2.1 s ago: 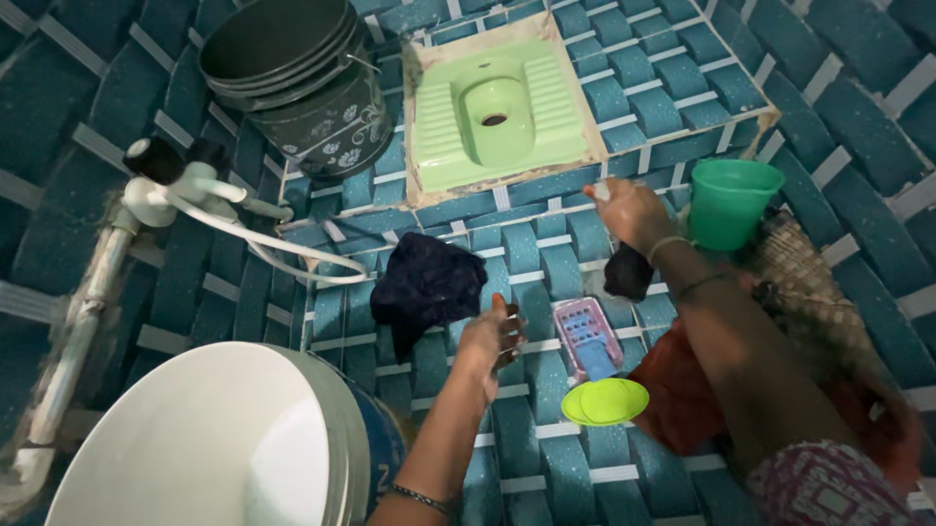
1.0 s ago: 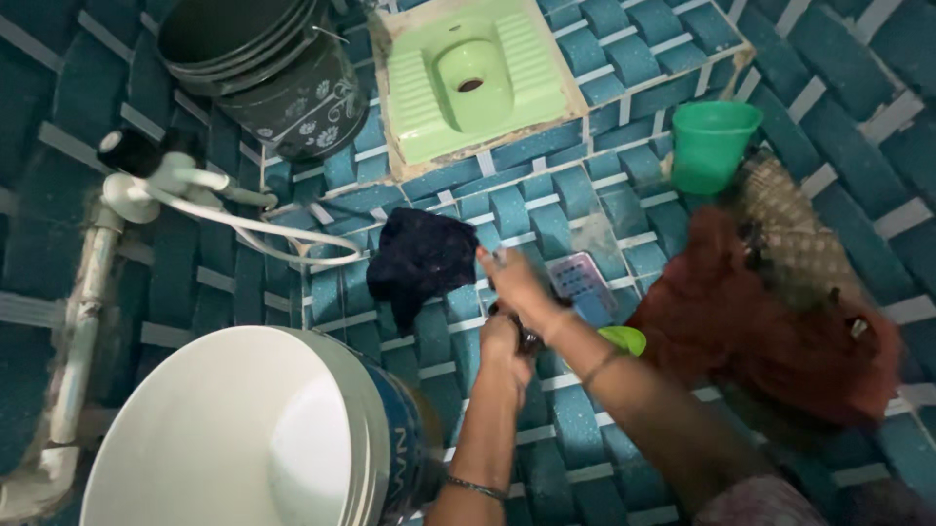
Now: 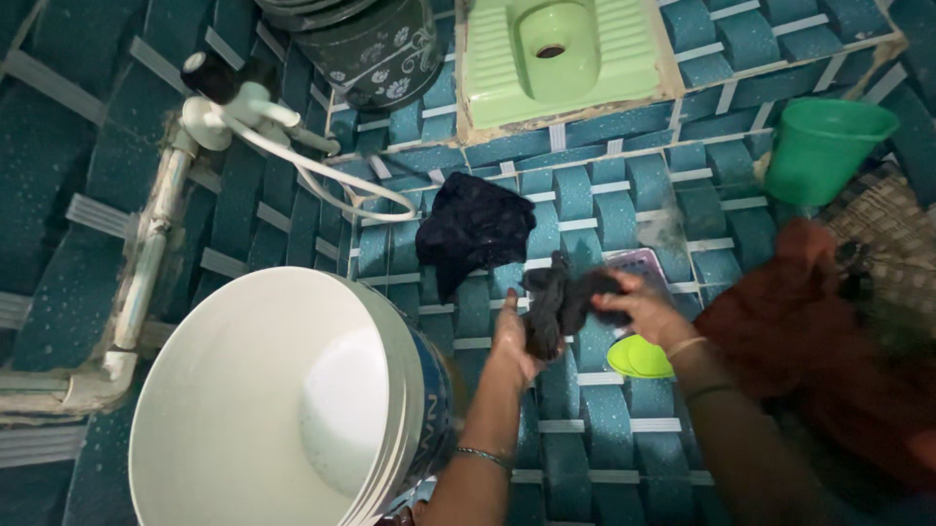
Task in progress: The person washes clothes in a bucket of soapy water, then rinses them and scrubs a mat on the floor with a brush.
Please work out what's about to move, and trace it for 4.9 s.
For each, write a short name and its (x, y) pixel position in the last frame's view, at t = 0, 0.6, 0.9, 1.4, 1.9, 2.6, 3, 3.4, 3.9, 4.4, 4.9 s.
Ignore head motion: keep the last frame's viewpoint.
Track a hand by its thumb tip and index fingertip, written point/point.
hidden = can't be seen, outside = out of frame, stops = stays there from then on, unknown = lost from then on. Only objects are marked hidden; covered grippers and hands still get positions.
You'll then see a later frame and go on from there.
small black cloth: (560, 302) (549, 291) (548, 297) (556, 332) (545, 312) (547, 320) (549, 322) (569, 326) (563, 323) (523, 264) (559, 315)
blue soap bar: (655, 311) (655, 311) (655, 311) (644, 311) (632, 311) (633, 286) (627, 306) (636, 296) stops
left hand: (515, 290)/(556, 300) (510, 291)/(537, 290) (521, 287)/(546, 294) (543, 294)/(536, 299) (514, 297)/(513, 271) (518, 301)/(521, 274) (524, 294)/(530, 284) (513, 289)/(533, 290) (517, 282)/(536, 264) (525, 273)/(533, 258) (529, 263)/(548, 261)
right hand: (591, 315)/(583, 298) (506, 341)/(510, 330) (499, 328)/(518, 334) (606, 295)/(636, 268) (646, 309)/(638, 290) (623, 279)/(620, 263) (647, 276)/(642, 276) (523, 283)/(536, 262) (504, 295)/(517, 260) (510, 277)/(531, 235) (528, 264)/(537, 249)

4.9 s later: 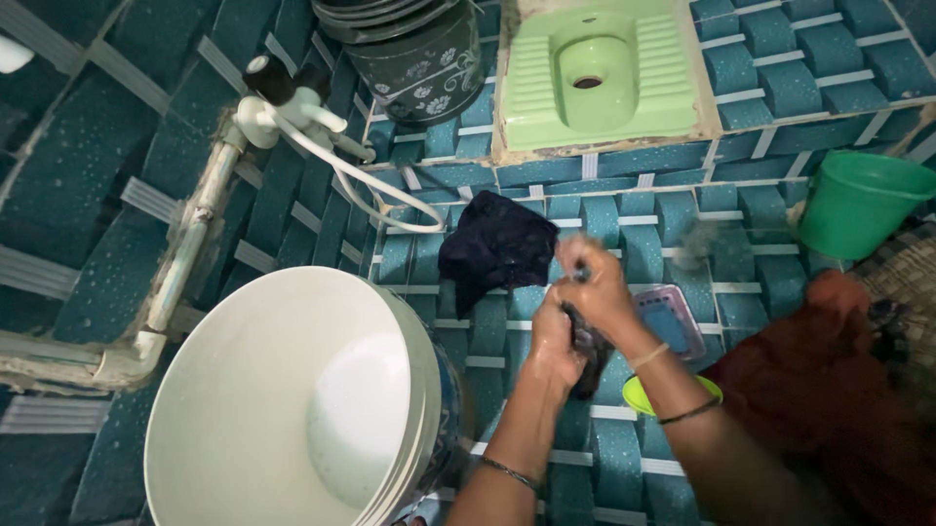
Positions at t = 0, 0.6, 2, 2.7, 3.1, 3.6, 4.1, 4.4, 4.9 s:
small black cloth: (585, 339) (566, 275) (593, 324) (576, 312) (583, 280) (560, 282) (571, 289) (583, 301) (638, 243)
left hand: (557, 284)/(576, 284) (549, 283)/(576, 289) (534, 294)/(568, 300) (544, 296)/(552, 280) (535, 294)/(569, 293) (560, 315)/(566, 307) (533, 286)/(565, 286) (516, 272)/(571, 279) (684, 276)/(665, 254)
right hand: (557, 285)/(567, 271) (576, 277)/(572, 256) (546, 321)/(549, 297) (596, 315)/(595, 300) (574, 299)/(571, 275) (548, 281)/(560, 258) (543, 303)/(549, 266) (563, 304)/(564, 294) (629, 198)/(615, 229)

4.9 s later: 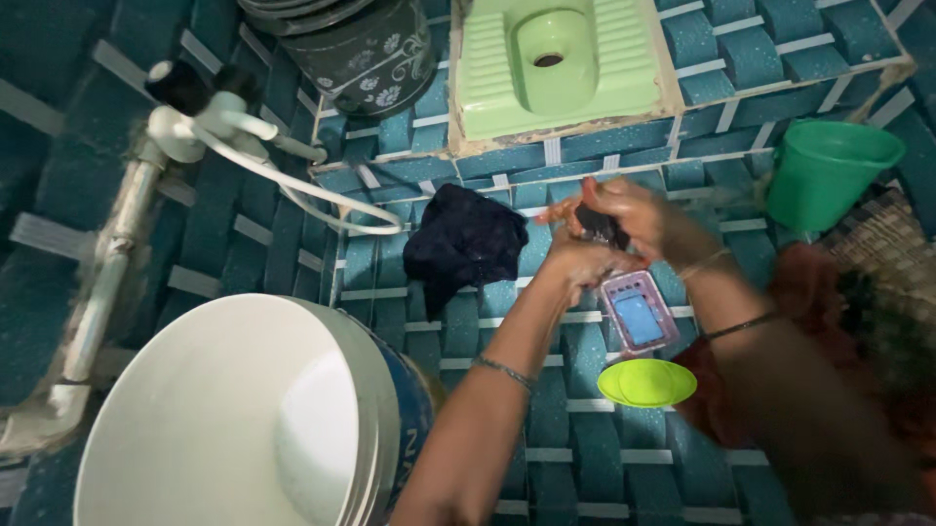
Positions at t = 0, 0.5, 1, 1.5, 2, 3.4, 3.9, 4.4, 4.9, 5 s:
small black cloth: (600, 226) (598, 181) (625, 169) (293, 182) (320, 387) (252, 463) (229, 366) (190, 368) (166, 386) (157, 388)
white plastic bucket: (246, 421) (246, 421) (246, 421) (246, 421) (280, 415) (288, 412) (256, 439) stops
left hand: (646, 260)/(627, 236) (644, 209)/(622, 198) (633, 218)/(585, 168) (305, 342)/(297, 306) (276, 411)/(273, 382) (242, 347)/(281, 349) (278, 331)/(313, 313) (228, 351)/(264, 332) (234, 347)/(262, 324) (222, 340)/(258, 320)
right hand: (582, 182)/(571, 216) (590, 129)/(599, 176) (643, 86)/(633, 113) (300, 166)/(293, 121) (285, 291)/(272, 270) (238, 474)/(276, 439) (165, 350)/(218, 344) (161, 311)/(185, 288) (158, 425)/(182, 377) (144, 403)/(181, 361)

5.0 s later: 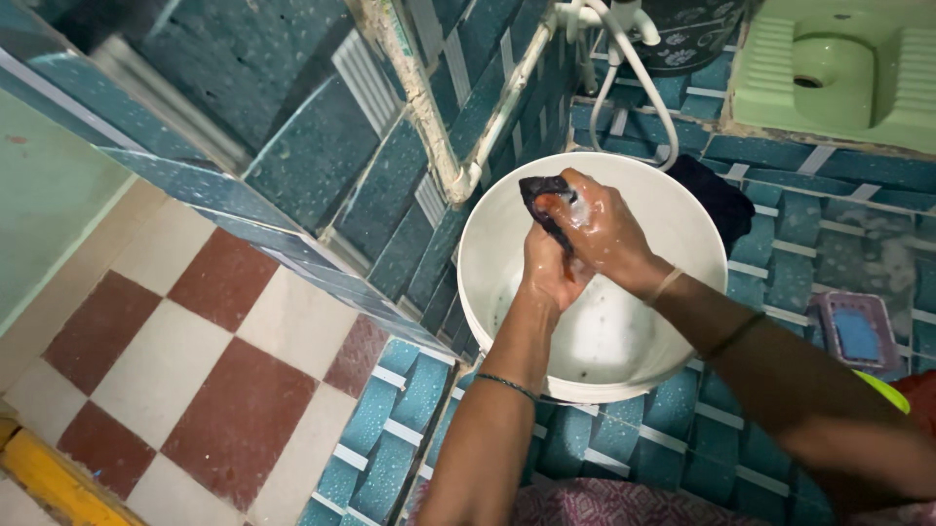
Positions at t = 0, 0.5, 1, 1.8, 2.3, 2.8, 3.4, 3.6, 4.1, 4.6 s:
small black cloth: (547, 202) (570, 202) (582, 285) (534, 368) (576, 232) (544, 226) (552, 224) (577, 261) (577, 244) (560, 235)
left hand: (555, 197)/(585, 195) (543, 198)/(561, 196) (556, 260)/(538, 240) (522, 241)/(516, 236) (535, 204)/(570, 219) (510, 202)/(558, 196) (526, 211)/(559, 206) (546, 214)/(566, 204) (548, 206)/(585, 193) (618, 247)/(599, 226)
right hand: (541, 207)/(555, 193) (568, 188)/(575, 183) (557, 306)/(551, 295) (536, 374)/(536, 371) (572, 226)/(553, 216) (559, 230)/(549, 194) (541, 232)/(557, 201) (523, 190)/(523, 194) (558, 186)/(562, 187) (532, 192)/(560, 224)

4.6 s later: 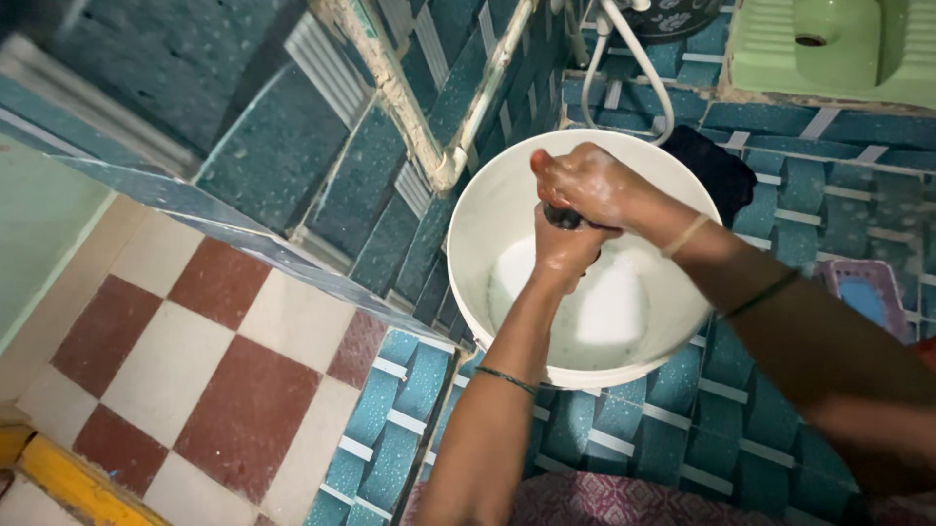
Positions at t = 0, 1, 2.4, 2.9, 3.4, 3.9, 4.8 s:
small black cloth: (563, 216) (571, 263) (573, 186) (607, 158) (580, 171) (578, 194) (556, 211)
left hand: (626, 226)/(605, 205) (518, 244)/(524, 214) (496, 170)/(539, 194) (581, 177)/(598, 164) (557, 173)/(581, 146) (543, 180)/(580, 166) (565, 198)/(581, 205)
right hand: (532, 170)/(563, 204) (570, 217)/(573, 191) (588, 150)/(570, 147) (592, 146)/(601, 128) (593, 152)/(582, 147) (583, 152)/(575, 118) (550, 198)/(561, 214)

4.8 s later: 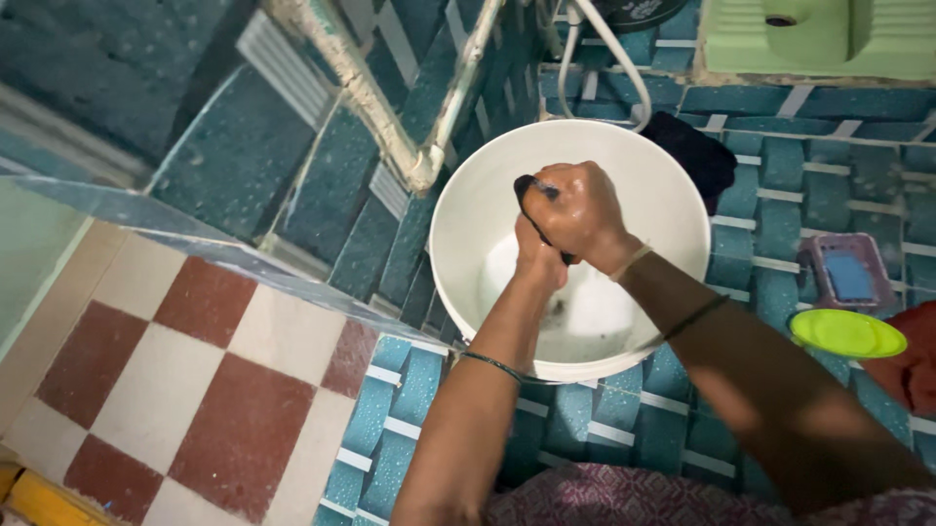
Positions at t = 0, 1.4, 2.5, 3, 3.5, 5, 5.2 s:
small black cloth: (535, 205) (743, 143) (743, 143) (743, 143) (743, 143) (743, 143) hidden
rust-red garment: (907, 358) (907, 358) outside (597, 127) (554, 283) stops
beige checked cloth: hidden outside outside outside outside outside (605, 126)
left hand: (547, 191)/(563, 197) (900, 315)/(926, 273) outside (565, 124)/(566, 80) (904, 294)/outside (751, 130)/outside (549, 239)/(543, 193)
right hand: (529, 191)/(541, 207) outside outside (741, 39)/(722, 50) outside unknown

